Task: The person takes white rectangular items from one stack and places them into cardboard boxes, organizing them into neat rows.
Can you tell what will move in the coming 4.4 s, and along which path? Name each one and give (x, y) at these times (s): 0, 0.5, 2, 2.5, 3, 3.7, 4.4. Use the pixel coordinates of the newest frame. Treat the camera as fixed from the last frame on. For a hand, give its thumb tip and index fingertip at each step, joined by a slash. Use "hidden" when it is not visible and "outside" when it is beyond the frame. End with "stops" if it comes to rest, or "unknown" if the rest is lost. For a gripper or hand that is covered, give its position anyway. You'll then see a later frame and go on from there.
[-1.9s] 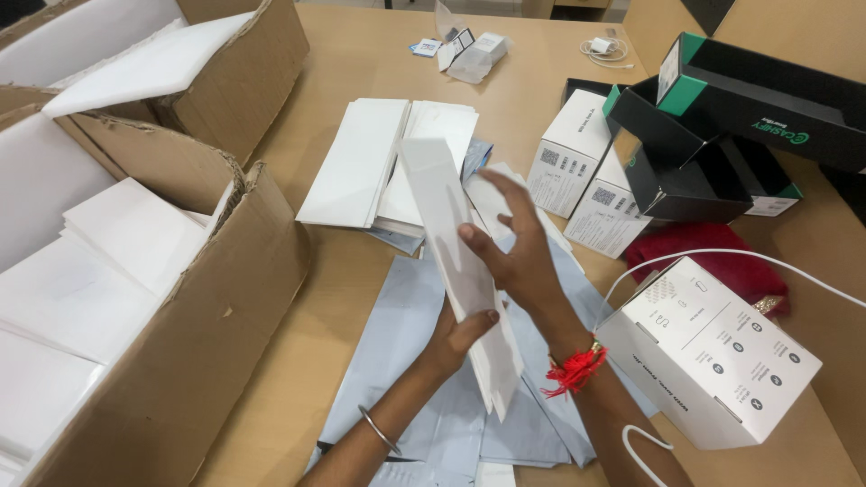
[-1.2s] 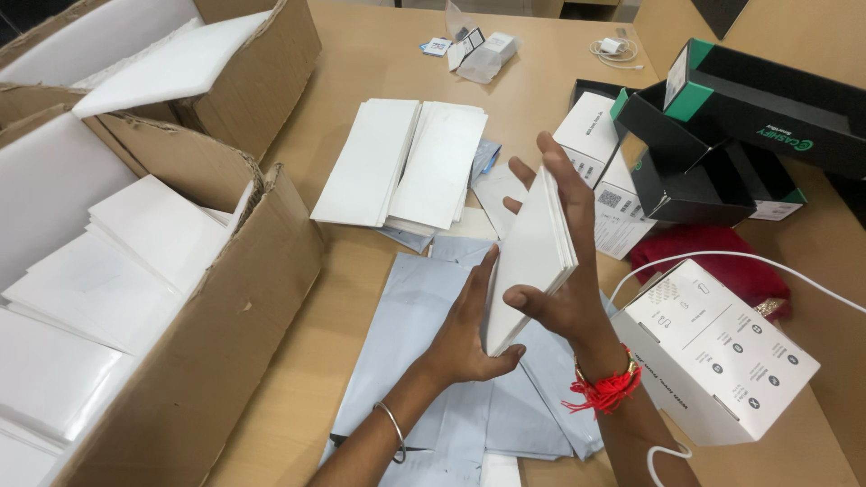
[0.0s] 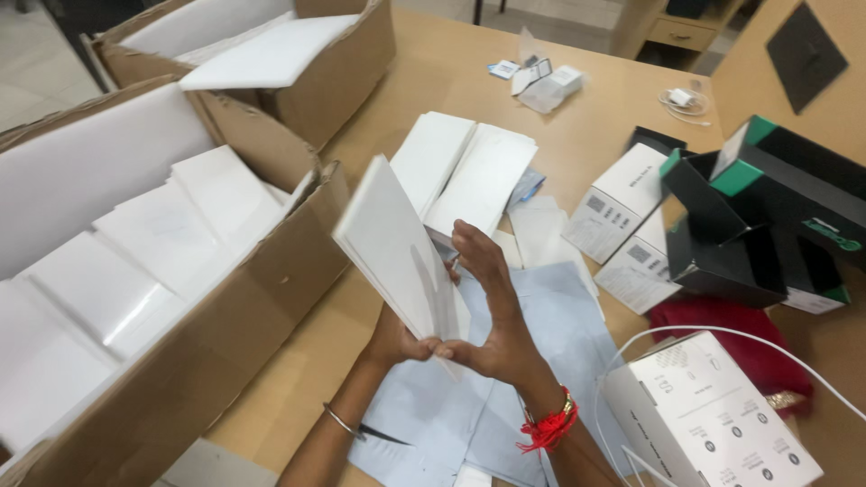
stack of white rectangular cards: (402, 257) (257, 280) (38, 363) stops
left hand: (441, 345)/(445, 270) (258, 305)/(308, 272) (224, 345)/(211, 347) (211, 330)/(191, 355) (475, 248)/(453, 208) (490, 224)/(460, 196) (502, 243)/(469, 199)
right hand: (432, 354)/(459, 239) (326, 356)/(296, 333) (133, 336)/(94, 321) (435, 285)/(434, 266) (492, 287)/(489, 276) stops

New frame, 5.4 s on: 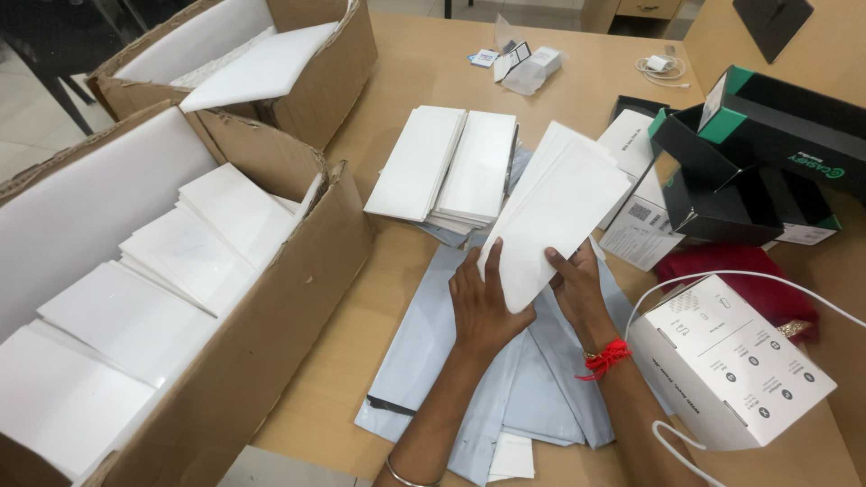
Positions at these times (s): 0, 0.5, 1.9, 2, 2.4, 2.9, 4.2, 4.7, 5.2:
stack of white rectangular cards: (552, 214) (544, 232) (574, 273) (581, 273) (495, 254) (284, 281) (191, 282) stops
pile of white rectangular cards: (417, 162) (417, 162) (417, 162) (417, 162) (417, 162) (417, 162) (417, 162) (417, 162) (398, 153)
left hand: (525, 299)/(495, 240) (528, 286)/(491, 241) (574, 375)/(556, 270) (572, 374)/(560, 273) (530, 326)/(519, 253) (343, 366)/(306, 298) (318, 396)/(294, 370) (510, 261)/(502, 242) (447, 180)/(408, 150)
right hand: (549, 248)/(559, 222) (565, 242)/(557, 227) (550, 318)/(599, 193) (559, 312)/(609, 189) (522, 383)/(549, 272) (370, 321)/(336, 314) (348, 304)/(323, 279) (533, 270)/(529, 251) (486, 202)/(502, 193)

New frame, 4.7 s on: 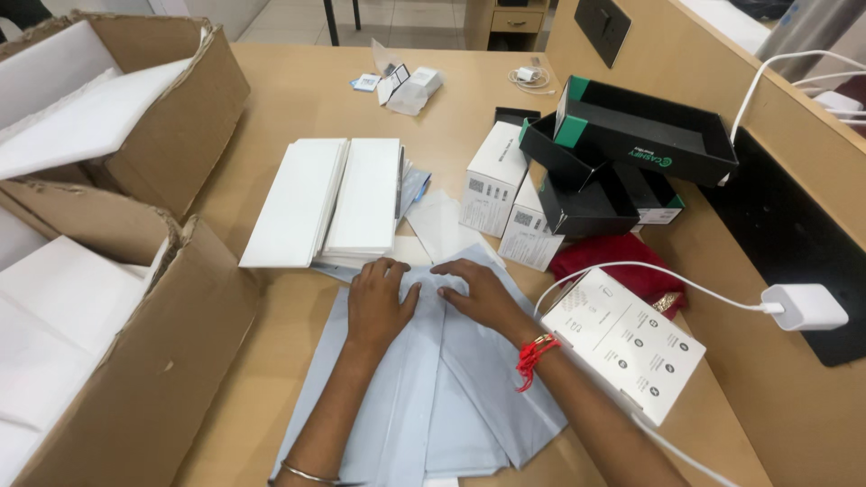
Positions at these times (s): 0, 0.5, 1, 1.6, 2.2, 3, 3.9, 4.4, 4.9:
stack of white rectangular cards: (367, 193) (367, 193) (367, 193) (367, 193) (372, 223) (396, 237) (423, 285) (428, 289) (451, 288)
pile of white rectangular cards: (296, 202) (278, 193) (272, 194) (283, 200) stops
left hand: (416, 286)/(405, 269) (339, 213)/(292, 188) (342, 208)/(309, 177) (340, 216)/(332, 186) (379, 236)/(343, 190) (415, 256)/(387, 226) (420, 278)/(403, 268) (422, 278)/(407, 258) (442, 281)/(426, 260)
right hand: (440, 291)/(433, 272) (384, 229)/(403, 216) (370, 214)/(378, 211) (370, 226)/(380, 218) (393, 245)/(396, 239) (425, 251)/(419, 244) (443, 263)/(445, 257) (444, 261)/(452, 253) (464, 255)/(478, 249)

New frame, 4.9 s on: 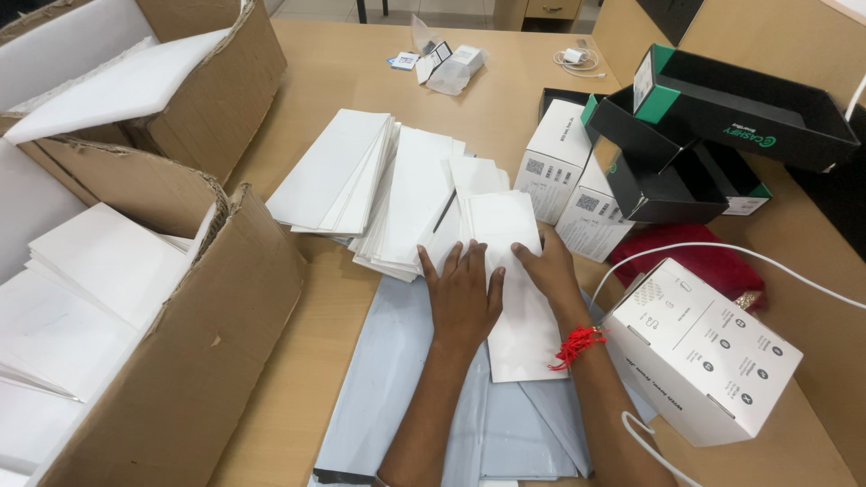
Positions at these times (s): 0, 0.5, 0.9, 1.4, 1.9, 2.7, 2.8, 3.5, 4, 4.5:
stack of white rectangular cards: (511, 277) (514, 268) (508, 273) (514, 271) (515, 274) (486, 276) (472, 272) (438, 276) (441, 276) (452, 285)
left hand: (500, 269)/(481, 246) (507, 268)/(486, 231) (503, 260)/(474, 230) (505, 262)/(485, 229) (509, 267)/(500, 233) (470, 260)/(460, 244) (452, 262)/(440, 245) (424, 260)/(409, 259) (427, 258)/(415, 252) (446, 281)/(437, 269)
right hand: (516, 245)/(530, 239) (521, 240)/(537, 224) (510, 253)/(526, 244) (515, 245)/(532, 230) (516, 247)/(533, 231) (481, 255)/(512, 238) (467, 256)/(496, 245) (441, 260)/(460, 235) (448, 254)/(470, 226) (462, 255)/(478, 222)

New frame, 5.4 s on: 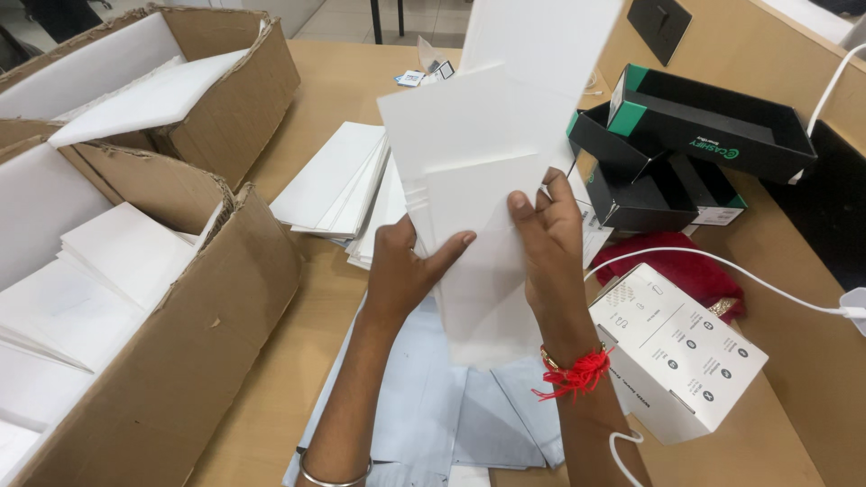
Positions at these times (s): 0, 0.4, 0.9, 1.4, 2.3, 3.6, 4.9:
stack of white rectangular cards: (484, 203) (478, 196) (457, 238) (475, 252) (509, 275) (470, 272) (442, 251)
left hand: (473, 235)/(453, 216) (468, 219)/(447, 206) (465, 254)/(460, 254) (469, 289)/(470, 272) (463, 347)/(505, 305) (447, 352)/(464, 258) (448, 321)/(457, 256)
right hand: (516, 191)/(519, 165) (517, 198)/(517, 171) (491, 216)/(482, 215) (479, 231)/(481, 208) (583, 189)/(557, 172) (447, 308)/(504, 147) (431, 306)/(489, 180)

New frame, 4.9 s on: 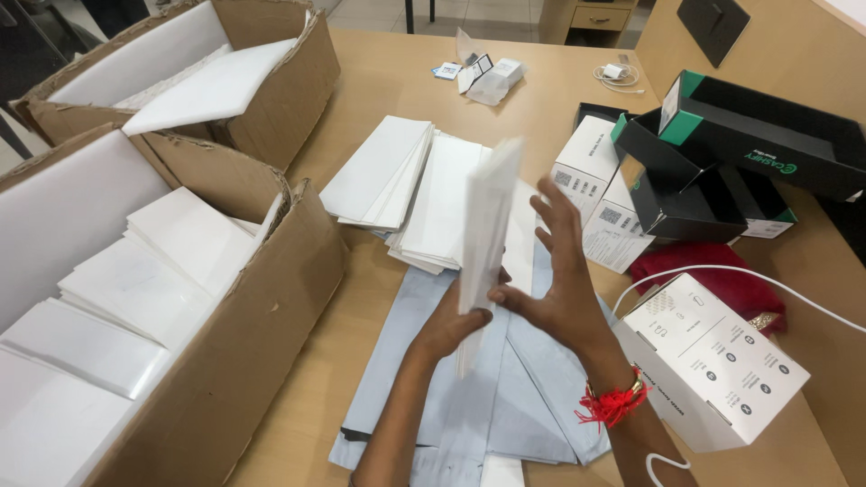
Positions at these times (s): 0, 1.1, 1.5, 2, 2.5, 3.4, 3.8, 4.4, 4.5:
stack of white rectangular cards: (484, 250) (269, 216) (182, 255) (197, 251) (208, 251) (217, 252) (208, 247) stops
left hand: (490, 318)/(497, 255) (289, 325)/(230, 296) (314, 331)/(250, 301) (313, 334)/(252, 302) (304, 330)/(247, 302) (291, 359)/(262, 320) (287, 336)/(247, 315) (500, 325)/(498, 290) (522, 327)/(530, 296)
right hand: (482, 304)/(542, 184) (381, 243)/(329, 229) (245, 246)/(194, 244) (291, 284)/(244, 266) (241, 318)/(230, 238) (267, 302)/(227, 239) (207, 263)/(197, 209) (388, 474)/(368, 423) outside/(345, 466)

